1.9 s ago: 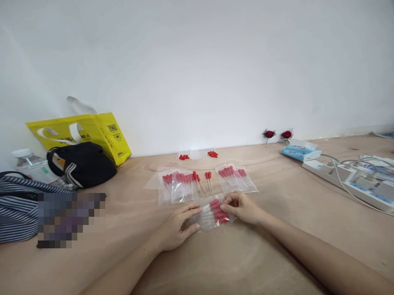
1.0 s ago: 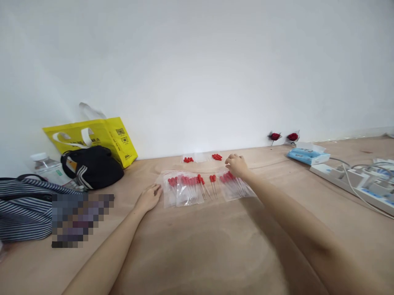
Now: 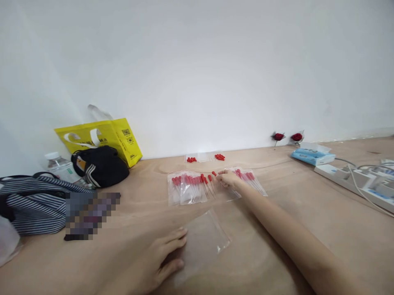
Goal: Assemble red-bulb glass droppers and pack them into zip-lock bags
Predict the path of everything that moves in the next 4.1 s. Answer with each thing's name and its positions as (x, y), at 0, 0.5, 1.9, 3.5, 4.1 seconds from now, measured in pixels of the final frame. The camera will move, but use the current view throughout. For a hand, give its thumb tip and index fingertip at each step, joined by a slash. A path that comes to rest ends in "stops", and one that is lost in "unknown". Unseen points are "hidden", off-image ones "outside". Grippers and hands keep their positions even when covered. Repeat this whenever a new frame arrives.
clear zip-lock bag: (200, 242) (222, 221) (225, 216) stops
red-bulb glass dropper: (218, 179) (247, 195) (234, 212) (225, 221) (225, 221)
red-bulb glass dropper: (212, 184) (212, 184) (212, 184) hidden (221, 170)
left hand: (180, 262)/(189, 237) (214, 232)/(218, 216) (213, 234)/(221, 217) (205, 233)/(205, 228) (208, 235)/(211, 222)
right hand: (217, 178)/(215, 176) (245, 190)/(247, 181) (238, 214)/(241, 210) unknown

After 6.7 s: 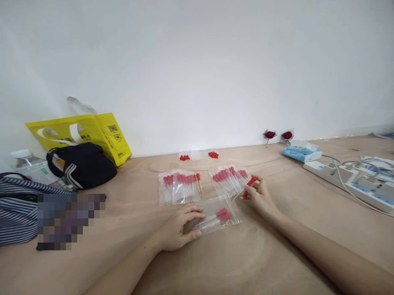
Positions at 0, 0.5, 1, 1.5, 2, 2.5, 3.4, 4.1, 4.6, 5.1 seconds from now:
zip-lock bag of red-bulb droppers: (183, 188) (183, 188) (183, 188) (183, 188) (183, 188) (183, 188) (183, 188) (183, 188) (183, 188) (199, 185)
red-bulb glass dropper: (246, 188) (229, 198) (218, 208) (215, 216) hidden hidden hidden hidden hidden hidden
red-bulb glass dropper: (199, 184) (199, 184) (199, 184) (199, 184) (211, 177) (222, 171) (222, 203) (214, 212) hidden hidden
red-bulb glass dropper: (196, 185) (196, 185) (196, 185) (196, 185) (196, 185) (196, 185) (196, 185) (196, 185) (195, 184) (229, 175)
right hand: (244, 186)/(251, 178) (229, 194)/(231, 191) (226, 199)/(228, 200) (227, 198)/(236, 208) unknown

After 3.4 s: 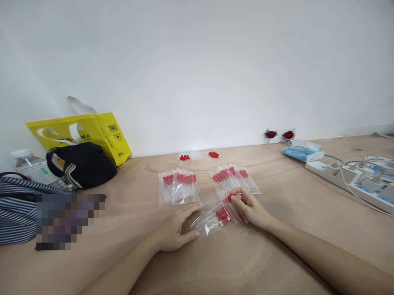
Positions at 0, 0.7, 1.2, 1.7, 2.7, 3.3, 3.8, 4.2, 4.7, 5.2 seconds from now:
clear zip-lock bag: (215, 218) (216, 216) (215, 218) (216, 215) (215, 216) (214, 218) (214, 216) (216, 195) (208, 191) (207, 190)
zip-lock bag of red-bulb droppers: (183, 188) (183, 188) (183, 188) (199, 186) (199, 186) (199, 185) (190, 184) (185, 183) stops
red-bulb glass dropper: (222, 204) (214, 212) hidden hidden hidden hidden hidden hidden hidden hidden
red-bulb glass dropper: (196, 184) (196, 184) (195, 184) (229, 176) (216, 206) hidden hidden hidden hidden hidden
left hand: (197, 235)/(203, 209) (197, 235)/(204, 218) (199, 235)/(205, 218) (199, 234)/(207, 219) (198, 235)/(204, 209) (200, 211)/(205, 199) (195, 200)/(200, 194) (192, 200)/(195, 190) (200, 208)/(204, 197) (198, 203)/(201, 204)
right hand: (231, 197)/(232, 198) (230, 189)/(229, 193) (195, 188)/(195, 184) (228, 182)/(226, 170) (223, 202)/(225, 202) (225, 200)/(221, 201) (224, 201)/(224, 204) (230, 194)/(230, 191) (226, 206)/(222, 201) (222, 199)/(224, 200)

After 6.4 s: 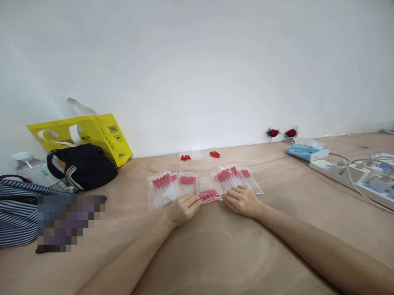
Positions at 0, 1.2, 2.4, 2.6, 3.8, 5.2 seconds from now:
clear zip-lock bag: (209, 189) (209, 189) (208, 191) (208, 190) (201, 181) (201, 181)
zip-lock bag of red-bulb droppers: (187, 184) (187, 184) (184, 189) (184, 188) (214, 206) (210, 206)
left hand: (200, 203)/(203, 204) (200, 203)/(202, 204) (189, 174)/(189, 172) (188, 175)/(188, 173) (214, 224)/(219, 227) (202, 222)/(205, 226)
right hand: (224, 199)/(225, 200) (223, 197)/(226, 202) (215, 202)/(216, 204) (217, 201)/(216, 202) (224, 217)/(218, 206) (221, 217)/(223, 219)

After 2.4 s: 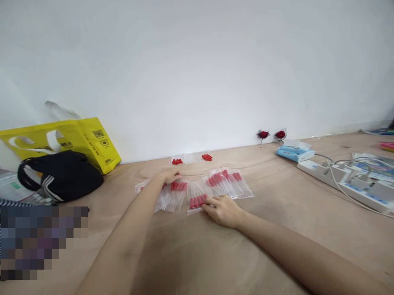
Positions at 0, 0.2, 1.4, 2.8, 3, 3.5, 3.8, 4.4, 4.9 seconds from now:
clear zip-lock bag: (198, 197) (198, 197) (191, 189) stops
zip-lock bag of red-bulb droppers: (175, 196) (175, 195) (202, 216) (199, 216) (197, 214) (199, 217) (201, 218) (176, 229) (184, 186)
left hand: (180, 180)/(181, 177) (179, 180)/(179, 178) (203, 235)/(208, 238) (191, 232)/(194, 237) (191, 231)/(195, 235) (191, 234)/(195, 238) (191, 235)/(194, 239) (168, 226)/(177, 216) (179, 191)/(187, 185)
right hand: (206, 209)/(207, 210) (208, 208)/(207, 209) (214, 225)/(208, 214) (211, 226)/(214, 228) (198, 230)/(202, 231) (212, 225)/(214, 227) (223, 221)/(226, 225) (225, 218)/(224, 218) (228, 181)/(229, 181)

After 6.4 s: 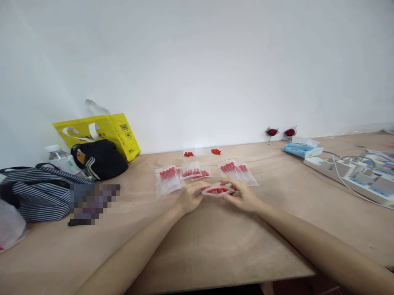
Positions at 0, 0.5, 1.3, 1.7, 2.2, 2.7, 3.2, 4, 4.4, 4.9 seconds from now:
zip-lock bag of red-bulb droppers: (216, 189) (211, 196) (211, 194) (209, 193) (208, 191) (208, 192) (207, 193) (203, 193) (202, 194) (220, 188)
left hand: (207, 190)/(212, 187) (201, 210)/(207, 209) (200, 208)/(205, 208) (201, 208)/(204, 208) (201, 207)/(205, 207) (201, 208)/(206, 208) (200, 207)/(204, 208) (205, 205)/(209, 208) (204, 206)/(208, 210) (201, 201)/(203, 188)
right hand: (224, 196)/(220, 183) (225, 205)/(223, 204) (228, 203)/(229, 205) (217, 205)/(217, 205) (208, 209)/(211, 211) (213, 206)/(215, 209) (217, 205)/(218, 207) (216, 202)/(216, 204) (219, 202)/(224, 204) (238, 195)/(229, 192)

